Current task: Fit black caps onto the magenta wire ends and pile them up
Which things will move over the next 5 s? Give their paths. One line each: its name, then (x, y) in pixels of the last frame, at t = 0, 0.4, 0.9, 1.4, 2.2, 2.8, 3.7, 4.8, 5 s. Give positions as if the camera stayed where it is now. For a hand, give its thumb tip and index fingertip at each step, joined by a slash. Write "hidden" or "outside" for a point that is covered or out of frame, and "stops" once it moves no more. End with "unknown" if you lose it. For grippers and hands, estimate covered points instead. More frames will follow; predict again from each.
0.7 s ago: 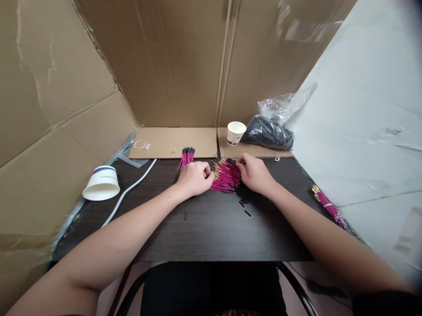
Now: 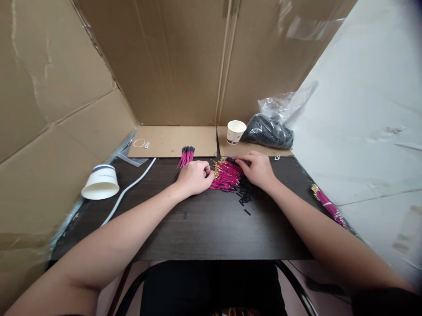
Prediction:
magenta wire with gold tip: hidden hidden hidden (219, 167) (209, 160) (209, 160) (212, 160) (220, 160) (221, 161)
left hand: (211, 173)/(207, 177) (211, 173)/(207, 177) (217, 170)/(213, 172) (223, 171)/(221, 169) (210, 156)/(210, 161) (211, 156)/(212, 161) (215, 158)/(215, 160) (226, 165)/(225, 165) (225, 164)/(223, 166)
right hand: (237, 160)/(234, 161) (235, 162)/(234, 163) (233, 161)/(233, 163) (225, 169)/(225, 171) (233, 163)/(232, 168) (233, 163)/(232, 167) (233, 163)/(231, 168) (226, 168)/(224, 173) (223, 172)/(221, 176)

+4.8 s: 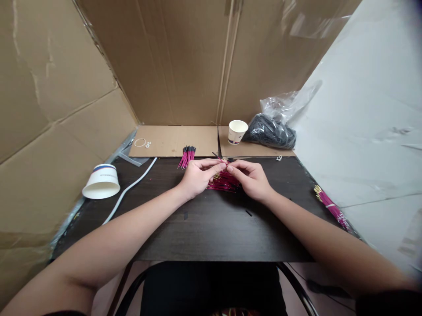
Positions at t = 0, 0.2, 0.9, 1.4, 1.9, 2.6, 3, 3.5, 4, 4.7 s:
magenta wire with gold tip: (222, 161) (222, 161) (192, 161) hidden hidden hidden hidden hidden hidden hidden
left hand: (228, 166)/(226, 165) (226, 164)/(224, 166) (188, 158)/(186, 160) (189, 158)/(186, 160) (214, 169)/(215, 167) (224, 184)/(224, 180) (224, 186)/(226, 188) (223, 187)/(224, 188) stops

